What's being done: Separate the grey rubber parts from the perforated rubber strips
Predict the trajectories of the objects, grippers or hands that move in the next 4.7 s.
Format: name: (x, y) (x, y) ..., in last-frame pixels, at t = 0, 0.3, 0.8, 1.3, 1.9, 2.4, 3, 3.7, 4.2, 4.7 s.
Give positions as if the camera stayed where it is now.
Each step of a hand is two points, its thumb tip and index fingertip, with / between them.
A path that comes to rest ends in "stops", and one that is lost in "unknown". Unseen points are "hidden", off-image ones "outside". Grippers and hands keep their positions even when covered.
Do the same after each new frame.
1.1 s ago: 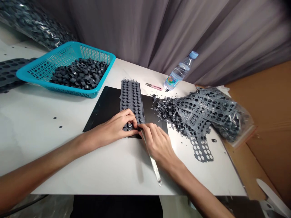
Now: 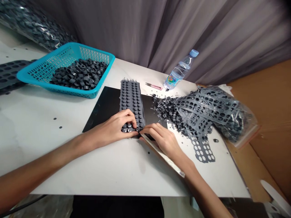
long white knife tool: (162, 156) (160, 159) (168, 145) (168, 154) (164, 159) (157, 163) (171, 150) (166, 154) (163, 159) (170, 146)
right hand: (141, 137)/(142, 133) (142, 136)/(139, 130) (155, 123)/(153, 117) (146, 139)/(143, 135) (146, 140)/(139, 136) (143, 138)/(138, 132) (153, 128)/(151, 122) (144, 139)/(143, 137) (143, 138)/(140, 132) (153, 125)/(151, 120)

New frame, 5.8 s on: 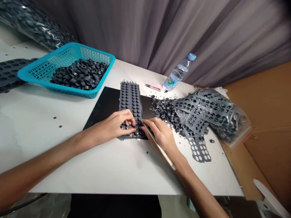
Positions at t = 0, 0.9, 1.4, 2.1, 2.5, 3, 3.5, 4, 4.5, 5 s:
grey rubber strip with round studs: (131, 108) (131, 108) (132, 108) (127, 114) (125, 115) (113, 108) (117, 96) (132, 106) (135, 113) (136, 109)
long white knife tool: (159, 146) (153, 154) (170, 140) (143, 112) (123, 119) (138, 98) (150, 104) (156, 115) (182, 128) (168, 142)
left hand: (138, 129)/(135, 126) (137, 128)/(134, 126) (135, 129)/(135, 127) (109, 104)/(101, 117) unknown
right hand: (143, 128)/(142, 121) (138, 131)/(138, 126) (156, 123)/(153, 118) (142, 105)/(129, 98) (125, 117)/(119, 116) (127, 94)/(129, 94) (128, 117)/(132, 99) (141, 113)/(145, 116) (180, 117)/(160, 121) (151, 133)/(150, 133)

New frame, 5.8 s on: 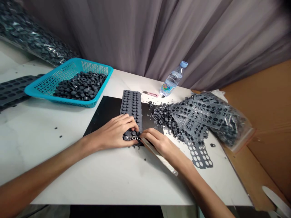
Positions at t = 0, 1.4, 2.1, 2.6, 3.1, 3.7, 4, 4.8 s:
long white knife tool: (159, 156) (162, 152) (158, 159) (156, 155) (162, 151) (157, 154) (156, 158) (173, 141)
left hand: (137, 140)/(137, 132) (138, 140)/(137, 132) (138, 140)/(136, 132) (138, 140)/(136, 132) (133, 135)/(133, 131) (133, 135)/(132, 134) stops
right hand: (145, 142)/(140, 140) (146, 138)/(143, 139) (145, 140)/(138, 135) (149, 133)/(145, 125) (147, 135)/(146, 133) (141, 137)/(139, 138) (140, 136)/(137, 133) (162, 125)/(162, 121)

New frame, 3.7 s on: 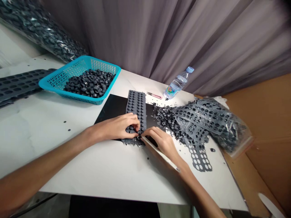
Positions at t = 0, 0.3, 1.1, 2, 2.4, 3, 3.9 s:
long white knife tool: (161, 154) (159, 157) (176, 142) (160, 157) (158, 160) (156, 154) (158, 161)
right hand: (146, 136)/(143, 137) (144, 135)/(141, 132) (166, 126)/(166, 123) (145, 137)/(143, 136) (144, 137)/(140, 132) (150, 131)/(150, 123) (168, 155)/(157, 146)

